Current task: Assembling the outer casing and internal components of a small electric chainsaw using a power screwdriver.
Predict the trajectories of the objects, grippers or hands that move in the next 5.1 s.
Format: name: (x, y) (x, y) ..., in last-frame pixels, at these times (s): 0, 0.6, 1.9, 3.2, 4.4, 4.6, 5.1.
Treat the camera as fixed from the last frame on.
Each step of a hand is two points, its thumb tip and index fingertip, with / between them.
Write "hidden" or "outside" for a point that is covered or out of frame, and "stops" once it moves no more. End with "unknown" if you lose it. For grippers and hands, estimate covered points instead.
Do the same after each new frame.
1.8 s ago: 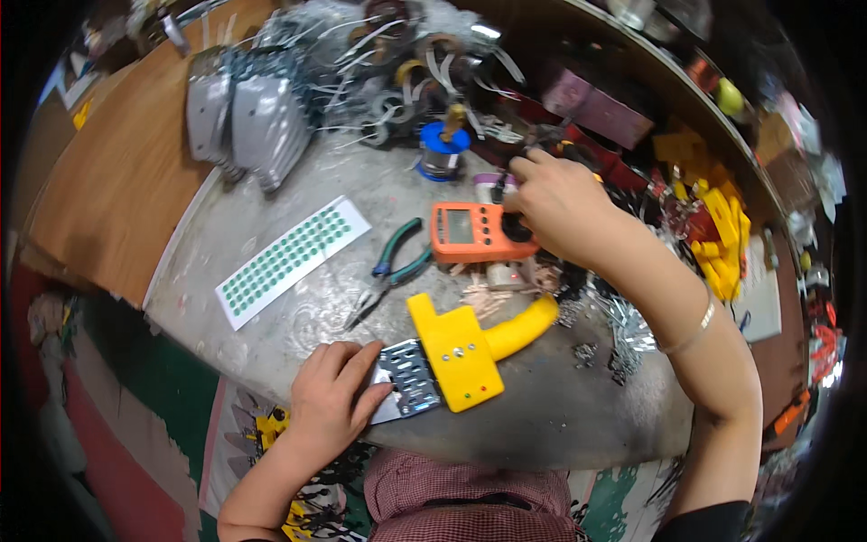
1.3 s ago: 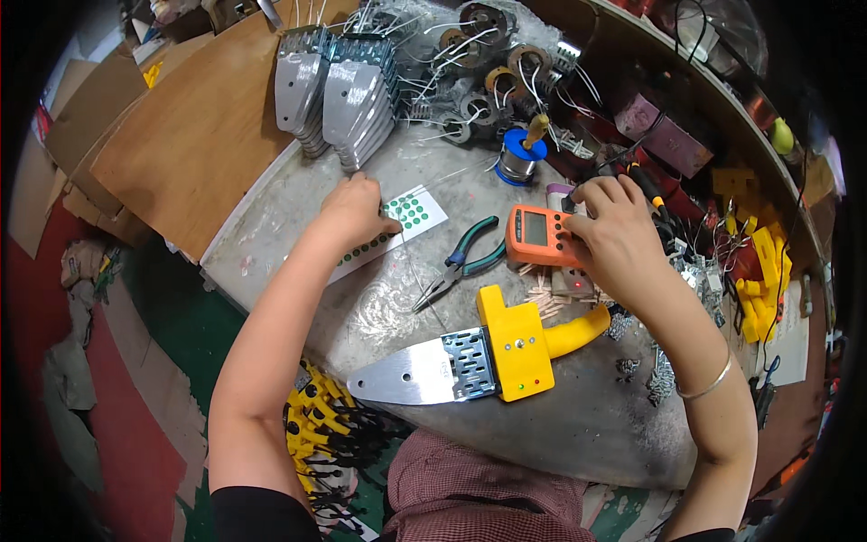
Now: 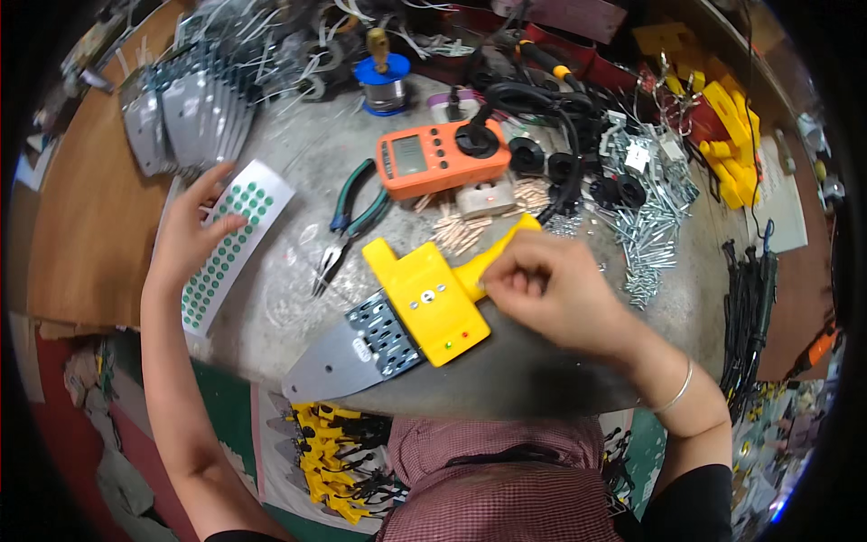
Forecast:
assembled yellow tool with metal blade and black cord: (431, 304) (431, 304) (431, 318) (430, 360) (462, 362) (465, 359) (441, 330)
round black dial knob: hidden (576, 200) (343, 317) (412, 361) hidden hidden hidden
left hand: (232, 219)/(231, 175) (276, 328)/(279, 294) (316, 314)/(326, 284) (396, 387)/(407, 346) (460, 332)/(421, 333) (446, 329)/(415, 322) (477, 414)/(491, 388)
right hand: (493, 286)/(495, 277) (576, 228)/(583, 217) (516, 264)/(498, 271) (499, 317)/(488, 298) (529, 296)/(510, 278) (530, 288)/(510, 275) (535, 301)/(518, 289)

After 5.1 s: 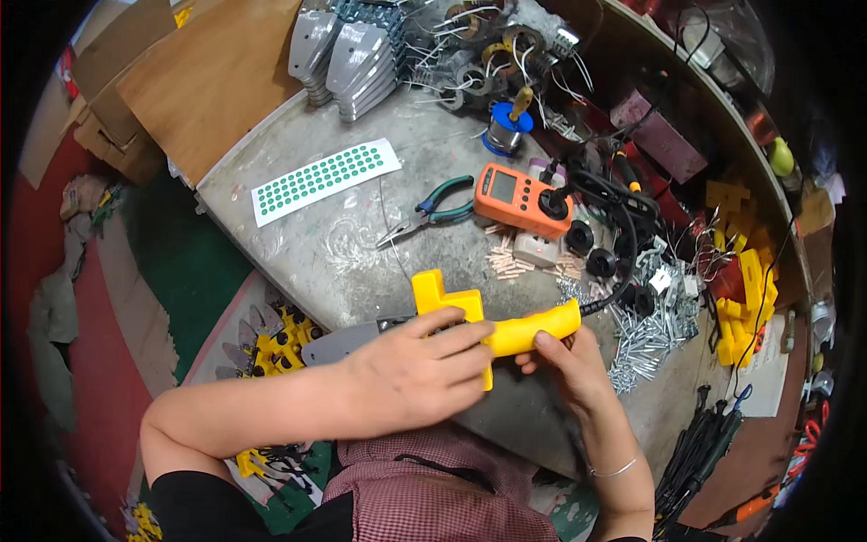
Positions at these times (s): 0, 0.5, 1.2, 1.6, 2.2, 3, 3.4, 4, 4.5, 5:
assembled yellow tool with metal blade and black cord: (463, 314) (499, 313) (286, 339) (293, 303) (286, 279) hidden hidden hidden hidden hidden
metal blade plate with perforated bracket and white wires: hidden hidden hidden hidden hidden hidden hidden (314, 31) (444, 177) (516, 403)
left hand: (457, 394)/(480, 376) (576, 337)/(570, 320) (267, 363)/(271, 350) (282, 324)/(291, 316) (268, 291)/(276, 286) (360, 378)/(362, 374) (324, 342)/(321, 339) (347, 73)/(317, 59) (416, 215)/(422, 149) (507, 441)/(555, 376)
right hand: (538, 332)/(526, 323) (646, 228)/(636, 195) (412, 286)/(419, 291) (441, 326)/(439, 326) (453, 329)/(449, 329) (452, 333)/(452, 335) (445, 332)/(440, 331) (221, 471)/(255, 476) (559, 454)/(568, 416) (569, 423)/(571, 405)

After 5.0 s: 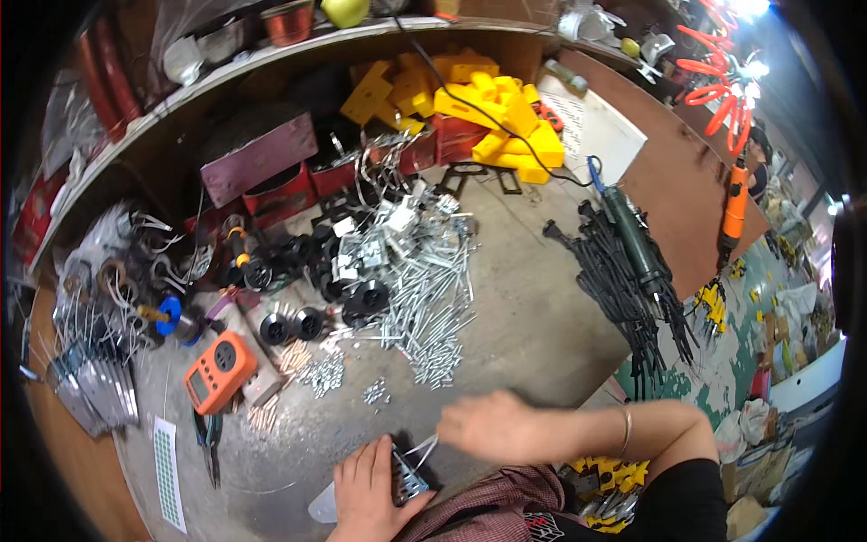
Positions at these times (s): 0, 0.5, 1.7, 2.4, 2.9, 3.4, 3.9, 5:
metal blade plate with perforated bracket and white wires: (393, 481) (399, 479) (377, 488) (368, 489) (361, 491) (422, 463) hidden (390, 498)
flat black spacer frame: (501, 183) (514, 212) (430, 464) (440, 438) (425, 483) hidden hidden hidden
yellow casing half with dial holes: hidden hidden hidden (480, 108) (562, 106) (695, 84) (351, 348) (477, 467)
left hand: (434, 497)/(389, 439) (434, 499)/(388, 441) (444, 489)/(421, 441) (446, 488)/(421, 436) (447, 491)/(410, 433) (415, 471)/(409, 433) (430, 420)/(415, 342) (434, 521)/(387, 453)
right hand: (466, 426)/(451, 413) (508, 220)/(518, 211) (505, 344)/(499, 337) (475, 116)/(481, 95) (601, 142)/(599, 126) (708, 187)/(712, 168) (492, 419)/(494, 377) (518, 404)/(488, 377)

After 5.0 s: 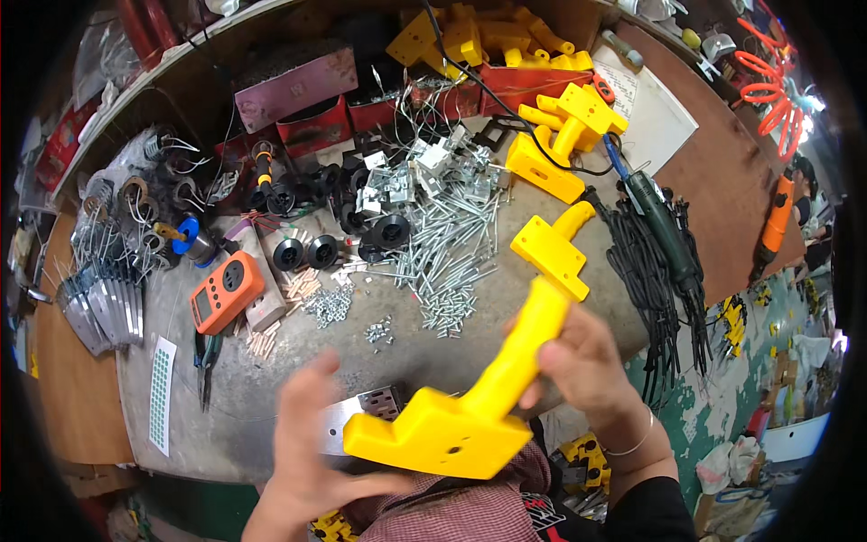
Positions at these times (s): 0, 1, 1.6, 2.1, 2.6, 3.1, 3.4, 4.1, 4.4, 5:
metal blade plate with perforated bracket and white wires: (355, 417) (355, 417) (355, 417) (355, 417) (355, 417) (355, 417) (355, 417) (338, 428) (336, 436) (331, 439)
yellow casing half with dial holes: (461, 427) (316, 419) (335, 400) (324, 415) (326, 437) (332, 461) (413, 415) (433, 403) (429, 405) (424, 409)
long silver screw: hidden hidden (399, 401) (396, 418) (389, 443) hidden hidden hidden hidden hidden
dark green power screwdriver: (653, 217) (653, 217) (653, 217) (653, 217) (653, 217) (653, 217) (653, 217) (653, 217) (653, 217) (682, 215)
left hand: (405, 479)/(367, 394) (312, 449)/(316, 375) (364, 429)/(344, 376) (353, 439)/(331, 388) (358, 439)/(325, 400) (377, 440)/(349, 405) (403, 477)/(371, 382) (431, 455)/(390, 366) (426, 459)/(382, 385) (419, 462)/(378, 389)
right hand: (517, 363)/(490, 328) (487, 283)/(478, 276) (406, 361)/(389, 345) (404, 372)/(392, 359) (408, 440)/(353, 420) (384, 467)/(350, 464) (483, 414)/(469, 391) (473, 415)/(462, 370) (493, 387)/(481, 346) (701, 215)/(671, 196)

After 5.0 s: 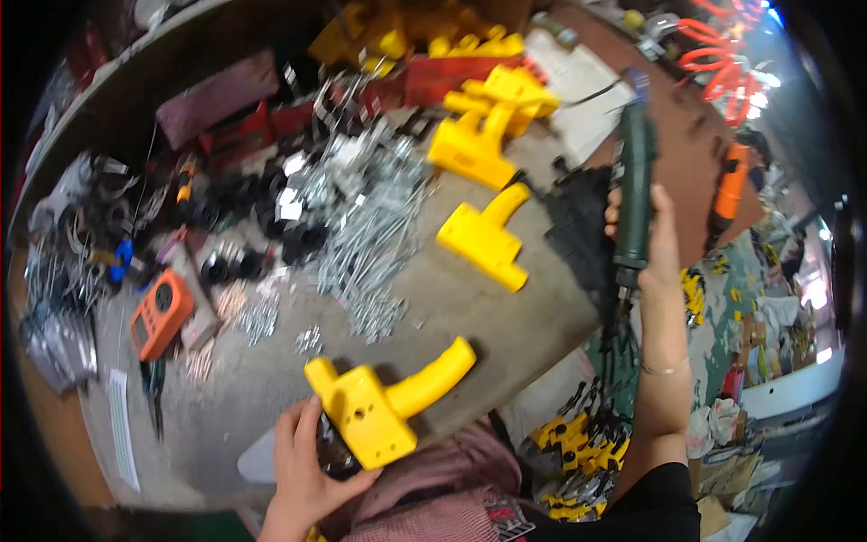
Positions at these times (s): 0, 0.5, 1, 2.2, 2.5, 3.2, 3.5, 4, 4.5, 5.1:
metal blade plate with perforated bracket and white wires: (282, 451) (285, 448) (286, 450) (306, 448) (314, 443) (317, 449) (318, 452) (321, 456) (287, 454) (292, 449)
dark green power screwdriver: (633, 190) (505, 294) (495, 303) (494, 307) (493, 306) (492, 305) (489, 298) (478, 316) (514, 365) (520, 365)
left hand: (375, 468)/(317, 397) (379, 461)/(324, 392) (385, 465)/(328, 391) (263, 399)/(260, 393) (316, 421)/(305, 423) (299, 413)/(290, 411) (298, 416)/(294, 406) (308, 429)/(303, 421) (379, 468)/(312, 403) (255, 392)/(252, 380)
right hand: (653, 187)/(619, 170) (536, 253)/(511, 239) (527, 263)/(505, 259) (544, 255)/(510, 247) (544, 256)/(513, 250) (503, 268)/(469, 282) (500, 265)/(468, 279) (516, 269)/(486, 280) (584, 306)/(547, 298) (582, 318)/(548, 298)

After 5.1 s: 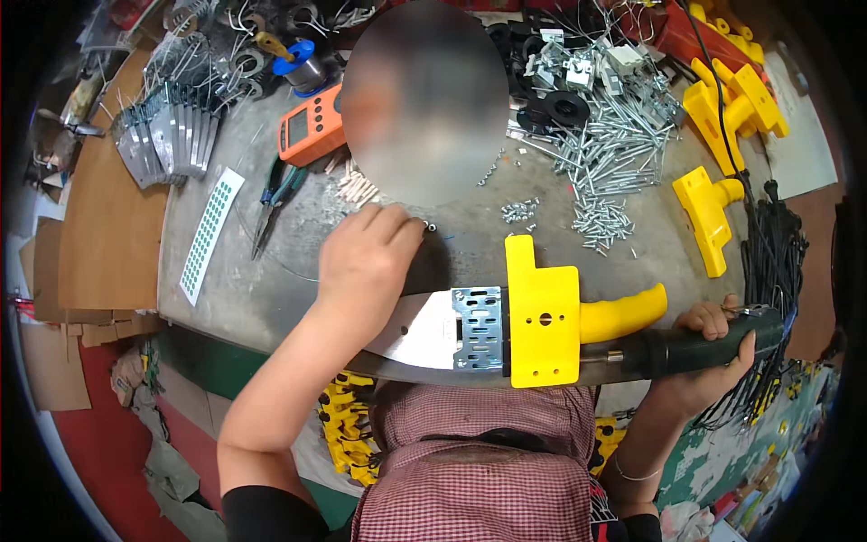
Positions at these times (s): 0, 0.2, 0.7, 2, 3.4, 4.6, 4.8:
metal blade plate with perforated bracket and white wires: (436, 329) (436, 329) (431, 316) (434, 315) (406, 327) (399, 328) (375, 325)
flat black spacer frame: (505, 331) (505, 331) (505, 331) hidden (462, 334) (451, 335) (431, 331)
yellow casing half with dial holes: (545, 325) (545, 325) (545, 325) (545, 325) (504, 332) (496, 333) (477, 329)
dark green power screwdriver: (698, 346) (701, 344) (692, 347) (720, 328) (800, 228) stops
thin red wire: hidden hidden hidden hidden (482, 61) (532, 26) hidden
left hand: (410, 243)/(416, 227) (419, 237)/(422, 230) (474, 372)/(472, 369) (465, 376)/(463, 369) (457, 381)/(443, 302) (445, 382)/(434, 304) (399, 357)/(388, 284)
right hand: (749, 334)/(735, 297) (750, 331)/(736, 298) (749, 334)/(735, 306) (754, 333)/(727, 305) (502, 73)/(495, 68) (535, 57)/(546, 52) (450, 197)/(444, 185)

